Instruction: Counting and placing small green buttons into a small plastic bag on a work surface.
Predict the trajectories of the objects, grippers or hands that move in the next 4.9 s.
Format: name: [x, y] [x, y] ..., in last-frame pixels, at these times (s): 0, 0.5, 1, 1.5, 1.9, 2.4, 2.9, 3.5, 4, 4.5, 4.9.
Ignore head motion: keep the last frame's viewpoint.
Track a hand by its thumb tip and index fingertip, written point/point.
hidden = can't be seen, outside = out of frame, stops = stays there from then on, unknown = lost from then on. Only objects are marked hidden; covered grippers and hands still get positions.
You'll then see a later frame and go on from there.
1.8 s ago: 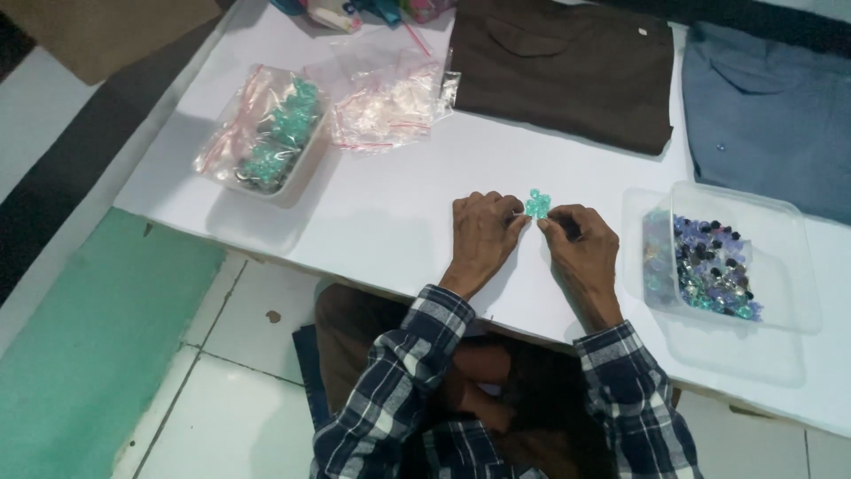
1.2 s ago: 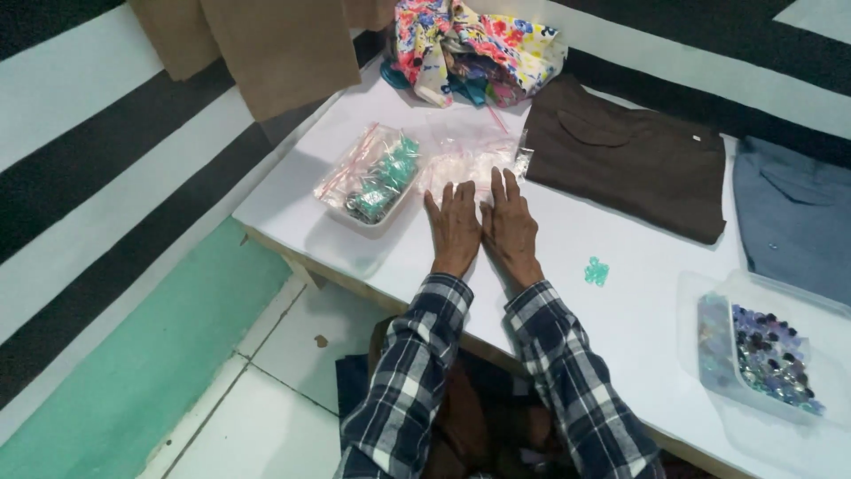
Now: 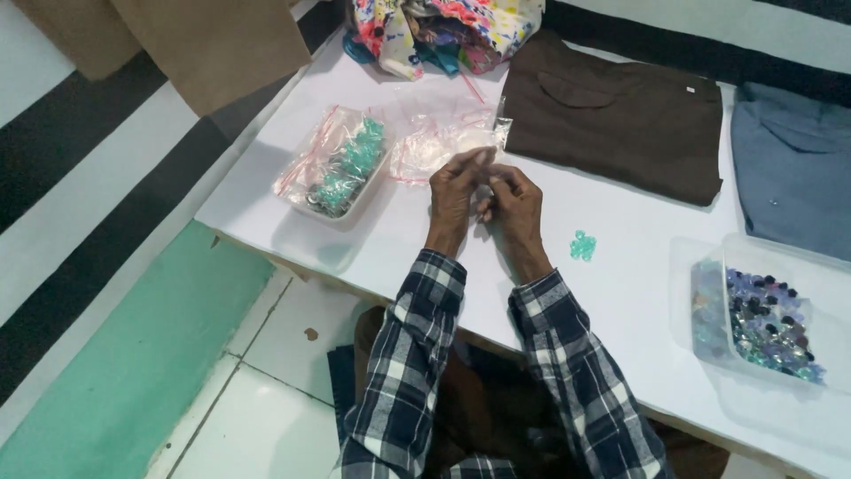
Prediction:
small clear zip bag: [481, 180] [519, 199] [530, 168] [533, 170] [528, 179] [533, 196] [548, 222] [604, 287] [595, 297] [583, 315] [587, 305]
left hand: [492, 157]/[493, 146] [521, 188]/[519, 177] [529, 183]/[499, 158] [538, 187]/[533, 189] [535, 201]/[534, 200] [525, 204]/[518, 203] [525, 206]/[530, 218] [575, 292]/[625, 262] [575, 298]/[577, 286] [578, 317]/[567, 306] [581, 300]/[578, 294]
right hand: [492, 179]/[485, 168] [526, 204]/[523, 195] [541, 192]/[543, 193] [550, 195]/[541, 183] [556, 191]/[554, 181] [541, 200]/[542, 186] [562, 216]/[551, 220] [618, 274]/[606, 275] [614, 289]/[607, 286] [604, 323]/[598, 314] [597, 310]/[591, 303]

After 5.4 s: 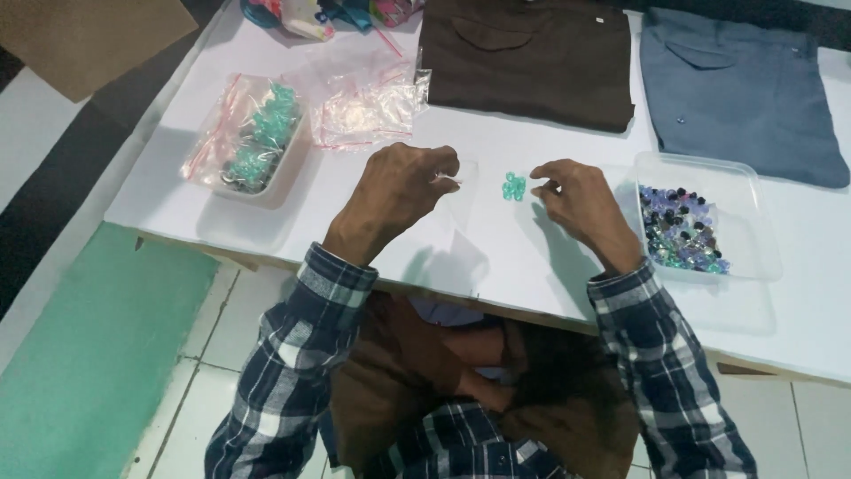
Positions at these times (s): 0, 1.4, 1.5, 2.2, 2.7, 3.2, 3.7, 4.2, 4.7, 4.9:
small clear zip bag: [459, 193] [479, 201] [480, 201] [484, 200] [464, 197] [467, 196] [476, 196] [474, 199] [458, 194] [462, 194]
left hand: [446, 186]/[455, 177] [465, 192]/[467, 183] [467, 194]/[469, 183] [476, 193]/[481, 184] [458, 186]/[463, 176] [463, 192]/[468, 181] [468, 194]/[471, 180] [470, 192]/[470, 181] [449, 191]/[451, 179] [455, 189]/[457, 177]
right hand: [541, 192]/[534, 175] [530, 195]/[532, 180] [520, 186]/[523, 169] [494, 179]/[496, 153] [520, 201]/[522, 180] [518, 192]/[519, 182] [488, 175]/[487, 161] [487, 180]/[487, 160] [521, 190]/[503, 172] [530, 197]/[512, 180]

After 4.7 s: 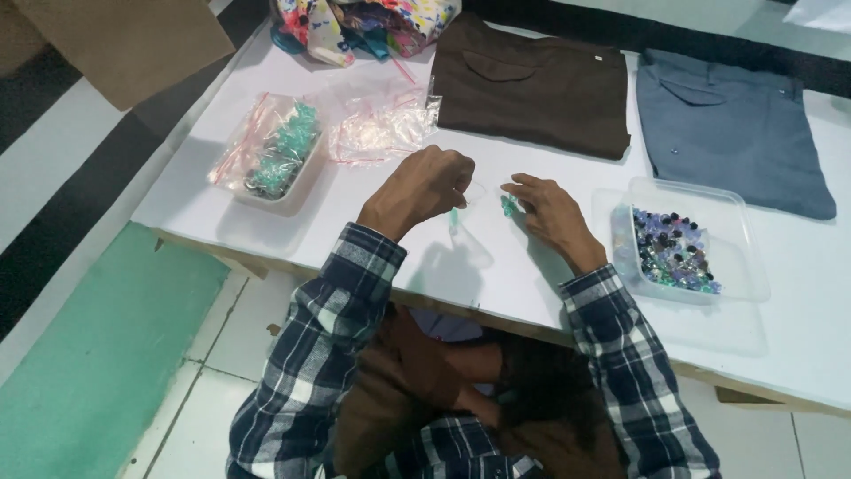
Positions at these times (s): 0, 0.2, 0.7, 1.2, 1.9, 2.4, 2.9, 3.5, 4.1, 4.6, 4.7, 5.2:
small clear zip bag: [465, 208] [469, 208] [476, 210] [475, 211] [476, 205] [473, 207] [474, 204] [477, 209] [486, 199] [496, 169] [500, 171] [491, 175]
bunch of small green buttons: [509, 205] [508, 207] [505, 205] [502, 187] [464, 217] [462, 218] [465, 216] [471, 218] [484, 210] [493, 184] [497, 186] [486, 189]
left hand: [457, 204]/[460, 193] [463, 203]/[465, 193] [471, 204]/[476, 195] [474, 205]/[476, 195] [467, 205]/[470, 193] [467, 203]/[472, 189] [468, 203]/[471, 189] [474, 204]/[476, 194] [473, 198]/[479, 185] [500, 167]/[497, 140] [500, 161]/[502, 142] [502, 160]/[507, 147]
right hand: [524, 208]/[508, 191] [533, 216]/[517, 199] [511, 207]/[509, 200] [506, 193]/[502, 178] [521, 187]/[514, 178] [506, 207]/[500, 196] [495, 213]/[489, 202] [496, 194]/[491, 176] [494, 197]/[487, 177] [505, 170]/[510, 162] [505, 167]/[514, 156] [510, 153]/[508, 152]

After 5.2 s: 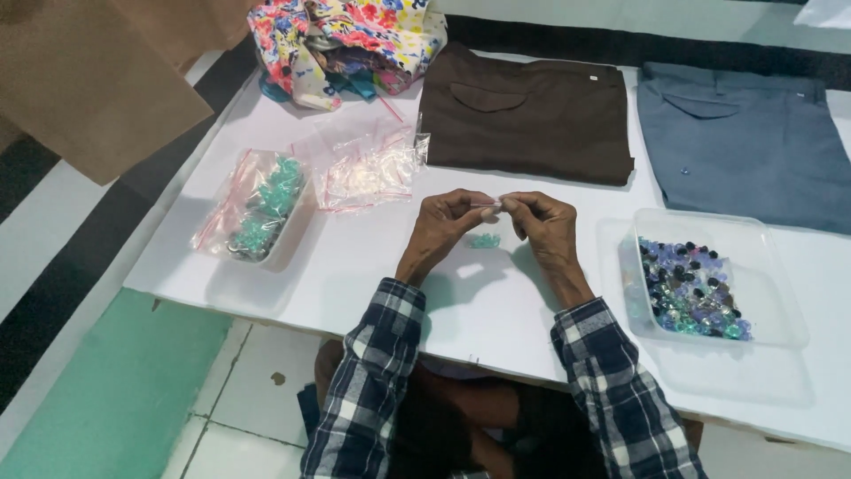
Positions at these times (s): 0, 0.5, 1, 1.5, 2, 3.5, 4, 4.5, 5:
small clear zip bag: [487, 226] [481, 227] [480, 233] [470, 211] [462, 212] [448, 223] [263, 214] [241, 219] [258, 219]
bunch of small green buttons: [483, 241] [479, 241] [478, 245] [477, 230] [469, 231] [465, 230] [277, 224] [250, 228] [265, 232]
left hand: [497, 212]/[502, 197] [495, 209]/[496, 201] [498, 219]/[498, 212] [473, 190]/[474, 184] [461, 188]/[459, 183] [431, 214]/[431, 211] [240, 200]/[238, 196] [218, 196]/[214, 177] [231, 199]/[237, 184]
right hand: [506, 201]/[504, 198] [496, 202]/[496, 199] [498, 208]/[496, 207] [479, 233]/[484, 196] [478, 229]/[476, 208] [468, 225]/[471, 213] [280, 220]/[297, 203] [249, 241]/[237, 203] [252, 251]/[254, 209]

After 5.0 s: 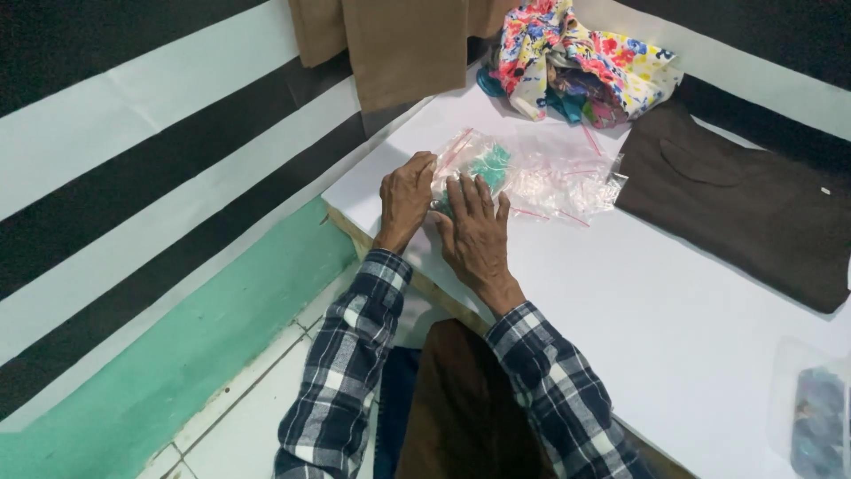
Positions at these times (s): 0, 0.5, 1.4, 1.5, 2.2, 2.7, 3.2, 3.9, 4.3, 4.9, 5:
left hand: [433, 163]/[439, 153] [438, 154]/[432, 142] [834, 387]/outside outside [838, 425]/outside outside outside outside outside outside outside
right hand: [434, 216]/[449, 180] [448, 218]/[473, 171] outside outside outside outside outside outside outside outside/[845, 440] outside

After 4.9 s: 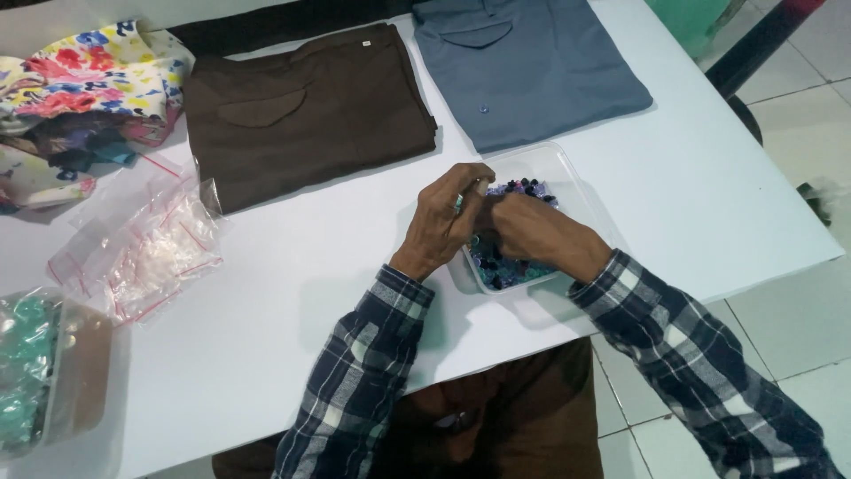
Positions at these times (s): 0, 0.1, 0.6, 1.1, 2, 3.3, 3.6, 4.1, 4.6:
pinch of green buttons: [459, 202] [465, 208] [467, 206] [470, 205] hidden [477, 200] [480, 198] [351, 187] [359, 231]
left hand: [480, 183]/[495, 175] [491, 191]/[500, 182] [475, 190]/[491, 181] [494, 211]/[510, 181] [493, 194]/[502, 182] [505, 196]/[512, 183] [508, 195]/[511, 179] [352, 189]/[348, 185] [354, 234]/[355, 225]
right hand: [505, 236]/[500, 237] [513, 231]/[510, 231] [499, 237]/[498, 233] [516, 197]/[504, 198] [515, 206]/[518, 201] [510, 198]/[506, 185] [509, 192]/[509, 181] [399, 235]/[404, 223] [365, 233]/[364, 224]

